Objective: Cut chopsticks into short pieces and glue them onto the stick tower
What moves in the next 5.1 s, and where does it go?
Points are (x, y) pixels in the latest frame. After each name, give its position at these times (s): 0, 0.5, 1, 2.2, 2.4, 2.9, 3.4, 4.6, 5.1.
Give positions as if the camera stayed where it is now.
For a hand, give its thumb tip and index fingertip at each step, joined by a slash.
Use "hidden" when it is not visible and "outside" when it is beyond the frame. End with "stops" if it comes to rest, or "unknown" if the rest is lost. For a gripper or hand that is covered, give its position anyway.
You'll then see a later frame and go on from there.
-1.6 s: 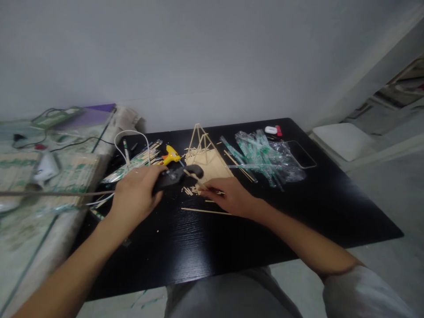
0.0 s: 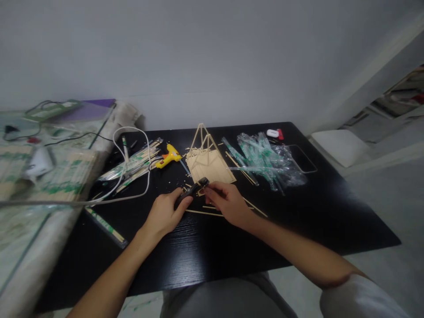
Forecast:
black cutting pliers: (193, 190) (188, 188) (186, 193) (190, 192) (190, 192) (185, 184) (182, 179) (187, 182) (188, 182)
wooden chopstick: (217, 198) (211, 191) (207, 195) (218, 223) (219, 227) (223, 219) (220, 219) (219, 206) (210, 202)
left hand: (189, 196)/(184, 204) (186, 195)/(181, 200) (184, 199)/(184, 200) (187, 198)/(184, 211) (187, 198)/(183, 213) (181, 189)/(172, 207) (179, 185)/(171, 204) (182, 190)/(183, 202) (185, 190)/(183, 202)
right hand: (204, 188)/(201, 195) (198, 186)/(204, 200) (198, 192)/(197, 201) (201, 209)/(191, 187) (200, 207)/(191, 187) (204, 194)/(198, 171) (199, 204)/(195, 185) (211, 204)/(212, 203) (209, 214)/(209, 214)

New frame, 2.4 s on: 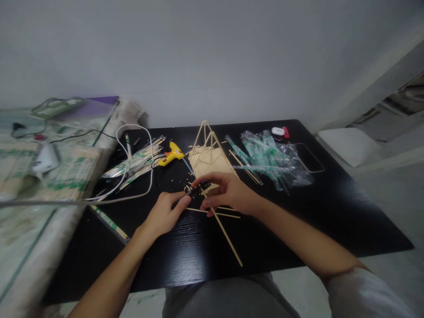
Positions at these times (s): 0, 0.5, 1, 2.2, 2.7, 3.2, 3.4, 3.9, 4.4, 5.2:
black cutting pliers: (193, 191) (188, 182) (185, 177) (190, 180) (191, 180) (194, 189) (196, 191) (191, 191) (189, 189) (187, 186)
wooden chopstick: (223, 228) (227, 219) (223, 218) (223, 205) (213, 201) stops
wooden chopstick: (213, 213) (213, 213) (213, 213) (213, 213) (213, 213) (212, 211) (212, 214) (223, 194) (234, 189) (201, 177)
left hand: (190, 196)/(186, 212) (184, 187)/(175, 206) (182, 183)/(174, 202) (185, 188)/(185, 200) (187, 188)/(185, 200) (196, 197)/(187, 204) (196, 200)/(188, 206) (198, 200)/(189, 211) (195, 197)/(194, 204) (187, 192)/(186, 192)
right hand: (203, 206)/(194, 185) (207, 193)/(201, 169) (202, 203)/(198, 183) (214, 203)/(215, 202) (212, 212)/(212, 212) (225, 212)/(225, 214) (229, 212)/(227, 216) (227, 192)/(234, 191) (221, 172)/(213, 168) (197, 181)/(195, 185)

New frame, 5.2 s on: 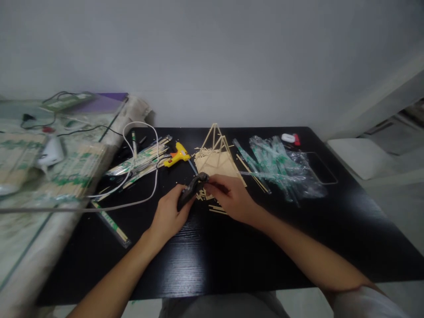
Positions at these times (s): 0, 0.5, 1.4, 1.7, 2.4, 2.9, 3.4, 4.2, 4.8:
wooden chopstick: (215, 186) (217, 188) (217, 189) (216, 190) (216, 192) (217, 198) (226, 205) (218, 197) (219, 195)
left hand: (192, 195)/(191, 195) (193, 196)/(191, 197) (193, 197)/(189, 201) (189, 198)/(185, 204) (188, 198)/(188, 201) (187, 201)/(191, 201) (188, 201)/(187, 206) (189, 198)/(190, 199) (193, 197)/(192, 200)
right hand: (205, 186)/(202, 190) (204, 186)/(209, 198) (204, 186)/(208, 199) (204, 187)/(209, 200) (203, 190)/(208, 203) (203, 195)/(202, 204) (203, 192)/(201, 203) (203, 193)/(206, 202) (204, 186)/(204, 195)

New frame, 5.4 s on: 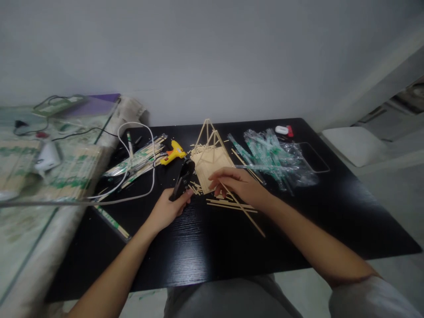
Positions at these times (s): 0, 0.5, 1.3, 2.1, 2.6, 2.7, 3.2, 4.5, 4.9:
black cutting pliers: (183, 179) (178, 178) (179, 178) (179, 179) (170, 181) (181, 186) (189, 190) (179, 194) (180, 199)
wooden chopstick: (241, 208) (238, 205) (221, 210) (220, 211) (223, 202) (213, 195) (202, 199) (199, 197) (198, 198)
cut wooden chopstick: (231, 208) (231, 208) (231, 208) (223, 209) (228, 212) (219, 207) (206, 211) (203, 205) (202, 205)
left hand: (193, 190)/(187, 203) (193, 189)/(192, 195) (194, 189)/(192, 196) (191, 189)/(190, 196) (189, 188)/(187, 192) (196, 193)/(195, 195) (201, 196)/(198, 195) (195, 199)/(194, 196) (193, 202)/(193, 200)
right hand: (218, 179)/(210, 179) (237, 201)/(238, 206) (243, 209)/(240, 212) (245, 211)/(238, 215) (226, 207)/(225, 212) (218, 209)/(217, 213) (204, 213)/(209, 218) (197, 207)/(195, 210) (196, 208)/(197, 212)

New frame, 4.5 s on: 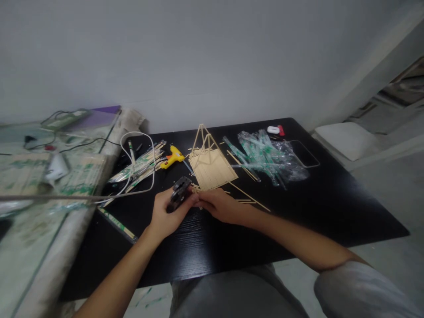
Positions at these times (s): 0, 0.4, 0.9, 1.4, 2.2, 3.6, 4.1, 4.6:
black cutting pliers: (179, 193) (180, 198) (180, 199) (172, 192) (179, 196) (185, 186) (197, 194) (197, 195)
wooden chopstick: (197, 196) (197, 197) (196, 196) (194, 196) (197, 197) (224, 210) (223, 213) (216, 203)
cut wooden chopstick: (199, 200) (199, 200) (198, 199) (197, 199) (200, 203) (218, 211) (212, 206) (212, 206)
left hand: (193, 197)/(193, 194) (192, 200)/(192, 198) (192, 202)/(192, 199) (161, 201)/(168, 183) (155, 202)/(165, 191) (189, 191)/(186, 199) (195, 200)/(191, 206) (196, 200)/(193, 205)
right hand: (196, 205)/(195, 208) (195, 206)/(197, 210) (193, 206)/(196, 210) (193, 205)/(191, 207) (194, 205)/(194, 207) (222, 212)/(221, 212) (215, 197)/(212, 201) (208, 196)/(205, 200)

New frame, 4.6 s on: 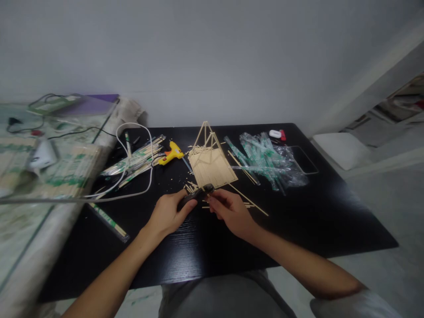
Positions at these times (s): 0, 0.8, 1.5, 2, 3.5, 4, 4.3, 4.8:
black cutting pliers: (195, 194) (195, 201) (198, 202) (193, 199) (181, 181) (183, 182) stops
wooden chopstick: (215, 205) (224, 225) (224, 243) (241, 237) (230, 196) (222, 213) (225, 216) (227, 216)
left hand: (194, 199)/(190, 205) (193, 210)/(195, 204) (196, 205)/(192, 216) (193, 199)/(182, 215) (185, 190)/(180, 197) (186, 192)/(183, 197) stops
right hand: (208, 197)/(204, 200) (209, 208)/(209, 215) (210, 215)/(205, 196) (213, 206)/(205, 184) (221, 196)/(219, 188) (205, 221)/(203, 224) (208, 216)/(205, 218) (205, 222)/(202, 226)

